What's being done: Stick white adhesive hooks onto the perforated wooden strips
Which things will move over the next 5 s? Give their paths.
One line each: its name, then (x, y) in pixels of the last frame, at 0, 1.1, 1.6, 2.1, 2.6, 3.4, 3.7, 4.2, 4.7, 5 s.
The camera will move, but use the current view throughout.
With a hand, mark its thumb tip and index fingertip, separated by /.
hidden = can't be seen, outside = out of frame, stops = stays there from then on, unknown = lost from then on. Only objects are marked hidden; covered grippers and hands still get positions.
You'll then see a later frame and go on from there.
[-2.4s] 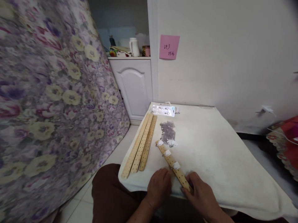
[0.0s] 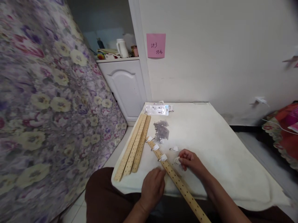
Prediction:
white adhesive hook: (177, 160) (173, 172) stops
white adhesive hook: (175, 149) (175, 149) (175, 149) (175, 149) (175, 149) (175, 149) (175, 149) (183, 164) (187, 188) (186, 189)
left hand: (162, 180)/(167, 175) (168, 183)/(167, 177) (170, 178)/(171, 175) (169, 177)/(171, 176) (169, 177)/(170, 176) (169, 178)/(169, 176) (169, 179)/(168, 175) (167, 179)/(168, 175) (183, 204)/(184, 199) (186, 205)/(187, 197)
right hand: (179, 159)/(180, 158) (175, 169)/(174, 170) (175, 169)/(174, 170) (174, 169)/(174, 170) (172, 171)/(174, 170) (177, 161)/(177, 160) (177, 152)/(175, 146) (184, 167)/(182, 162) (190, 191)/(185, 185) (189, 192)/(184, 186)

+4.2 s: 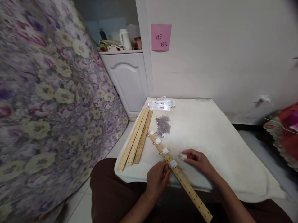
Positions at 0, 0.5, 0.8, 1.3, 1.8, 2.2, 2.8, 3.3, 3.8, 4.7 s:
white adhesive hook: (183, 157) (187, 178) (186, 180) (187, 181) (187, 181) (186, 180) (185, 180) (184, 180) (185, 180) (188, 177)
left hand: (168, 170)/(168, 167) (183, 193)/(184, 189) (185, 195)/(186, 188) (183, 179)/(188, 186) (184, 177)/(189, 184) (179, 176)/(189, 185) (180, 180)/(188, 186) (180, 181)/(187, 185) (180, 182)/(187, 187) (187, 187)/(191, 185)
right hand: (185, 160)/(183, 155) (189, 182)/(185, 177) (188, 183)/(184, 177) (189, 184)/(184, 178) (189, 184)/(184, 178) (190, 184)/(184, 175) (186, 178)/(185, 172) (186, 179)/(184, 172) (185, 178)/(185, 172) (207, 195)/(210, 198)

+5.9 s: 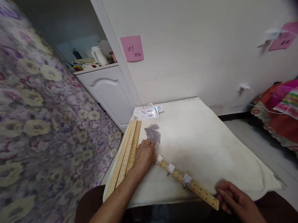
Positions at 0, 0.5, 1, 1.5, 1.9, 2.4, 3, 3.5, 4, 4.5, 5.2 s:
white adhesive hook: hidden hidden (155, 136) (216, 219) (219, 195) (209, 191) stops
left hand: (153, 150)/(156, 148) (156, 144)/(157, 145) (157, 141)/(158, 140) outside/(220, 221) (213, 220)/(214, 214) (213, 211)/(213, 202) (206, 202)/(212, 202) (208, 195)/(212, 198) (211, 195)/(212, 196) (209, 196)/(210, 196) (209, 196)/(213, 198)
right hand: (218, 189)/(217, 194) (219, 188)/(216, 192) (224, 186)/(219, 186) (220, 219)/(220, 218) (222, 192)/(217, 189) (212, 187)/(206, 186) (212, 188)/(206, 187) (211, 189)/(207, 189) (210, 190)/(207, 189) (216, 189)/(209, 183) (218, 195)/(212, 193)

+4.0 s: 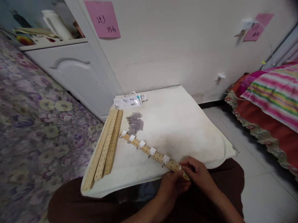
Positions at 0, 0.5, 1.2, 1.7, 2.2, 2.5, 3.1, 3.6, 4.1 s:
right hand: (183, 166)/(181, 167) (187, 165)/(182, 161) (189, 169)/(185, 168) (186, 168)/(186, 172) (187, 168)/(186, 169) (190, 171)/(186, 169) (184, 168)/(184, 168) stops

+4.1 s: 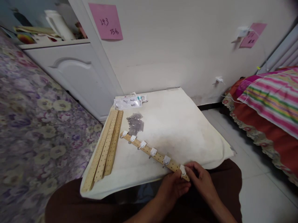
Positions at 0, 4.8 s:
perforated wooden strip with hooks: (156, 155) (192, 110)
white adhesive hook: (154, 152) (190, 106)
white adhesive hook: (167, 160) (195, 114)
white adhesive hook: (183, 170) (203, 123)
right hand: (186, 168)/(185, 169) (203, 131)/(207, 128)

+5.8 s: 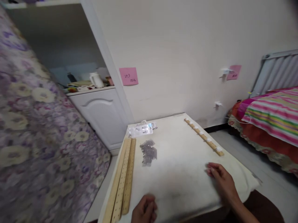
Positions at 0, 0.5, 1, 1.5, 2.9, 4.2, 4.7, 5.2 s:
perforated wooden strip: (130, 172) (130, 172) (129, 176) (131, 177) (172, 195) (173, 182) (163, 180) (163, 180)
left hand: (156, 201)/(156, 203) (127, 222)/(127, 213) (127, 217)/(125, 217) (138, 215)/(136, 205) (137, 211)/(138, 204) (138, 188)/(136, 176) stops
right hand: (211, 168)/(209, 165) (198, 182)/(196, 179) (197, 183)/(196, 180) (178, 188)/(177, 186) (214, 211)/(206, 205) unknown

